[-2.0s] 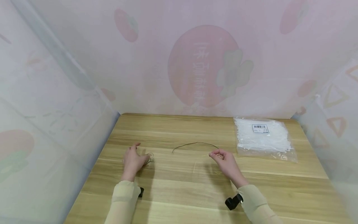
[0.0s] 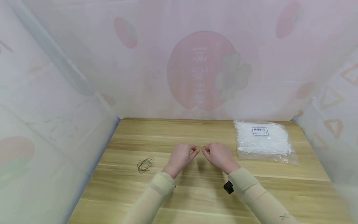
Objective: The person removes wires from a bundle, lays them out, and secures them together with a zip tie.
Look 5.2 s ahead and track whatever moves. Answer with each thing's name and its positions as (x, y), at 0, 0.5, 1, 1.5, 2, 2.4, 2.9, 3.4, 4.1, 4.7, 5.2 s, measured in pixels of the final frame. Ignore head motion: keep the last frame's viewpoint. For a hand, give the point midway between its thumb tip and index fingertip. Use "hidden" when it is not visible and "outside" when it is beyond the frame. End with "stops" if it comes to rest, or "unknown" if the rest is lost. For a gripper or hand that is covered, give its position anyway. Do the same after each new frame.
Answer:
left hand: (192, 152) (188, 152) (183, 149) (183, 148) (183, 150) (179, 148) (178, 148) (176, 146) (175, 151) (171, 150) (171, 151)
right hand: (201, 153) (208, 154) (210, 153) (212, 151) (215, 149) (216, 150) (216, 148) (218, 149) (222, 151) (221, 150) (221, 154)

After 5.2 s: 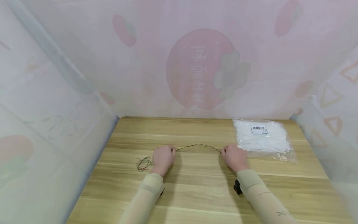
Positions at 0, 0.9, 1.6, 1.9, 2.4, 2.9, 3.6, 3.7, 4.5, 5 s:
tangled bundle of thin wires: (145, 164) (145, 164) (145, 164) (145, 164) (145, 164) (147, 162) (150, 156) (152, 155) (170, 153) (184, 152)
left hand: (170, 149) (171, 151) (164, 150) (152, 150) (136, 156) (141, 161) (145, 153) (146, 152) (166, 148) (181, 148)
right hand: (220, 152) (215, 157) (214, 161) (214, 160) (216, 160) (216, 160) (216, 160) (215, 160) (210, 159) (196, 153)

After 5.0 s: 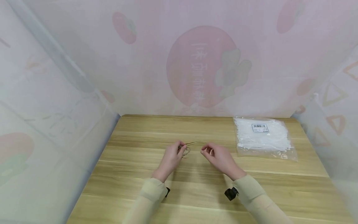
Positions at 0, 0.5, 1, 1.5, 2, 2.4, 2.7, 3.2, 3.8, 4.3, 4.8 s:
tangled bundle of thin wires: (185, 151) (198, 155) (200, 157) (193, 157) (197, 158) (197, 156) (195, 154) (195, 153) (196, 154) (196, 150) (198, 148)
thin red-orange wire: hidden hidden (203, 153) (205, 148) (205, 150) (204, 150) (204, 149) (205, 146) (204, 147) (203, 145) (202, 148)
left hand: (182, 147) (196, 152) (197, 154) (191, 154) (195, 154) (196, 152) (195, 151) (193, 149) (196, 149) (194, 145) (196, 144)
right hand: (197, 151) (193, 151) (199, 152) (211, 146) (207, 150) (203, 152) (206, 150) (208, 148) (202, 147) (200, 144) (191, 158)

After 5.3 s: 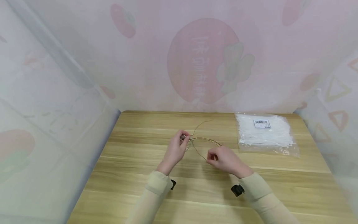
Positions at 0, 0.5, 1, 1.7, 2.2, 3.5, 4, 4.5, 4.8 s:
tangled bundle of thin wires: (187, 141) (192, 143) (198, 147) (185, 146) (150, 135) (145, 155) (143, 157) (140, 159) (140, 159)
thin red-orange wire: (193, 142) (198, 147) (199, 149) (190, 145) (200, 146) (202, 147) (201, 148) (197, 149) (202, 148)
left hand: (185, 136) (190, 139) (194, 140) (182, 140) (146, 129) (142, 153) (142, 141) (178, 138) (199, 147)
right hand: (204, 162) (200, 160) (192, 154) (197, 156) (210, 159) (210, 157) (209, 157) (204, 155) (200, 150)

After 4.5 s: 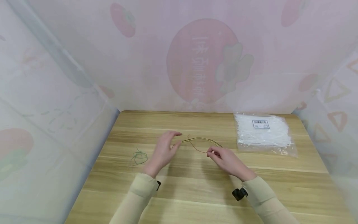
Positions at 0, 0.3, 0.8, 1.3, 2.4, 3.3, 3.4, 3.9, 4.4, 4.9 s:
thin red-orange wire: (196, 149) (201, 148) (204, 145) (202, 143) (201, 146) (201, 145) (199, 144) (200, 143) (202, 141) (204, 141)
left hand: (177, 138) (198, 147) (198, 145) (190, 146) (187, 147) (181, 146) (180, 145) (177, 147) (174, 147) (173, 148)
right hand: (202, 155) (198, 150) (200, 146) (207, 147) (210, 150) (214, 148) (213, 148) (219, 146) (222, 144) (223, 143)

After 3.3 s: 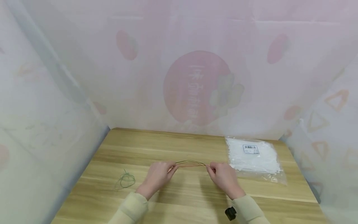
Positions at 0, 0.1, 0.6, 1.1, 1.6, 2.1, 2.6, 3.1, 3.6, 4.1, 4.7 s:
left hand: (172, 167) (171, 166) (168, 168) (165, 168) (164, 169) (162, 167) (159, 167) (162, 163) (161, 160) (141, 165) (118, 176)
right hand: (205, 170) (204, 170) (210, 168) (214, 166) (214, 165) (212, 165) (210, 169) (206, 166) (209, 167) (211, 173) (210, 174)

